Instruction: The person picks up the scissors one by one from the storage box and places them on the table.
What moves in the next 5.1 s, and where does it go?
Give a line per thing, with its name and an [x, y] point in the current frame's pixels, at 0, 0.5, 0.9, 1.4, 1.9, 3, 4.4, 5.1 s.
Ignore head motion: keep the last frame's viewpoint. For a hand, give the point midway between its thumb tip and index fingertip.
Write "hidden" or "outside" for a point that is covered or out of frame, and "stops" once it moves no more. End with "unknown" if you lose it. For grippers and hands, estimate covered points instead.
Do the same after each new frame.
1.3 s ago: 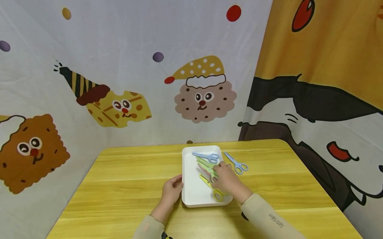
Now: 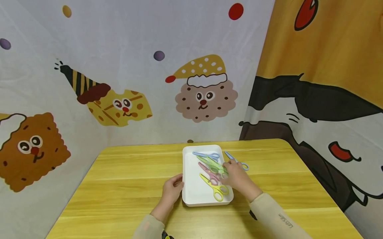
light green scissors: [219, 167] [224, 166] [229, 166] [234, 163] [237, 163] [245, 162] [252, 161] [256, 162]
right hand: [223, 174] [229, 172] [233, 171] [238, 169] [241, 168] [248, 168] [256, 167] [260, 168]

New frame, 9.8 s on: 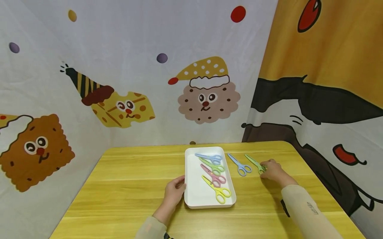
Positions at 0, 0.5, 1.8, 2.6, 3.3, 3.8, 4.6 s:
right hand: [263, 171] [257, 167] [233, 170] [220, 183] [216, 194] [218, 197] [216, 197]

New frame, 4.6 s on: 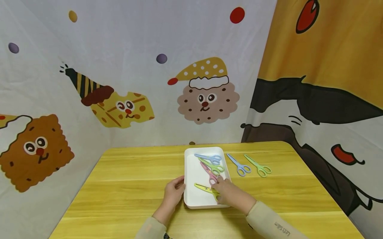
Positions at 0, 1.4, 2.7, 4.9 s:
yellow scissors: [211, 191] [211, 188] [218, 175] [243, 167]
right hand: [215, 197] [215, 192] [221, 179] [247, 172]

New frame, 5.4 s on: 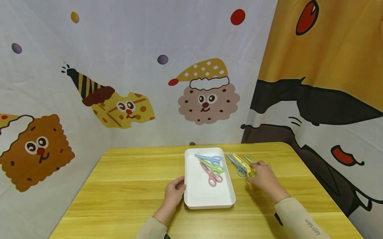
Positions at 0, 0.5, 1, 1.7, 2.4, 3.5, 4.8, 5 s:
yellow scissors: [247, 168] [251, 167] [254, 167] [257, 167] [262, 167] [268, 167] [277, 167] [277, 167]
right hand: [250, 172] [254, 172] [258, 172] [261, 173] [266, 172] [273, 172] [282, 173] [282, 173]

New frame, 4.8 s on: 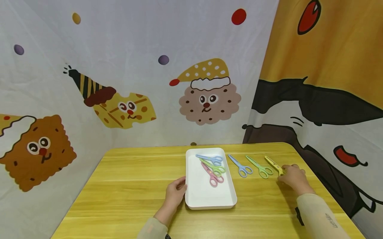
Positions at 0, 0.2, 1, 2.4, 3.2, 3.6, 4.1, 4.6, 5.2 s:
right hand: [284, 174] [284, 173] [284, 173] [285, 174] [286, 174] [283, 171] [267, 163] [253, 162] [242, 164]

